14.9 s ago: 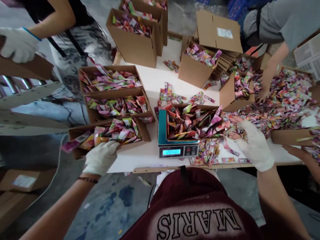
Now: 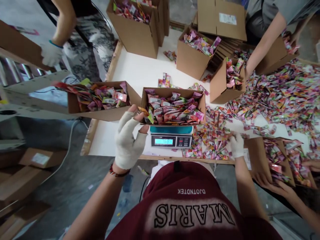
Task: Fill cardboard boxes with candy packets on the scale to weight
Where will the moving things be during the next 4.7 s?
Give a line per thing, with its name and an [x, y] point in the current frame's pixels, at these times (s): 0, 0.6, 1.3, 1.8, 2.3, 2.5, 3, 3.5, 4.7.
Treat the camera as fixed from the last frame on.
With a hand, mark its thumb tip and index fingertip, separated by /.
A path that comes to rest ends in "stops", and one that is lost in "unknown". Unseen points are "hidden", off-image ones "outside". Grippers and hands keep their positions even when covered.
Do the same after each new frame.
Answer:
open cardboard box of candy packets: [174, 107] [172, 108] [130, 136] [89, 142] [88, 135] [95, 130] [103, 114] hidden [108, 118]
labelled cardboard box of candy packets: [267, 161] [256, 157] [244, 130] [183, 102] [176, 102] [177, 104] [176, 96] [175, 94] [178, 99]
left hand: [146, 127]/[144, 114] [178, 130]/[179, 124] [128, 155]/[140, 152] [87, 159]/[99, 158] [95, 147]/[101, 145] [102, 145]/[110, 144] [106, 126]/[112, 124] unknown
right hand: [230, 129]/[230, 129] [243, 138]/[255, 131] [241, 144]/[241, 147] [186, 123]/[182, 121] [180, 117]/[179, 113] [179, 122]/[179, 118] [207, 111]/[202, 104] [187, 96]/[184, 89] [187, 100]/[186, 98]

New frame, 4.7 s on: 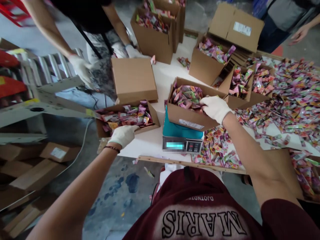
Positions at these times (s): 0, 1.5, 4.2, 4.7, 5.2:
open cardboard box of candy packets: [127, 119] [120, 87] stops
labelled cardboard box of candy packets: [195, 105] [196, 104] [104, 128] [114, 117] [114, 117]
open cardboard box of candy packets: [293, 175] [293, 175] [293, 175] [283, 173] [278, 172]
left hand: [133, 132]/[137, 129] [157, 114]/[158, 107] [113, 136]/[112, 136] [115, 126]/[125, 125] [160, 141]/[157, 139]
right hand: [203, 107]/[201, 104] [198, 121]/[199, 113] unknown

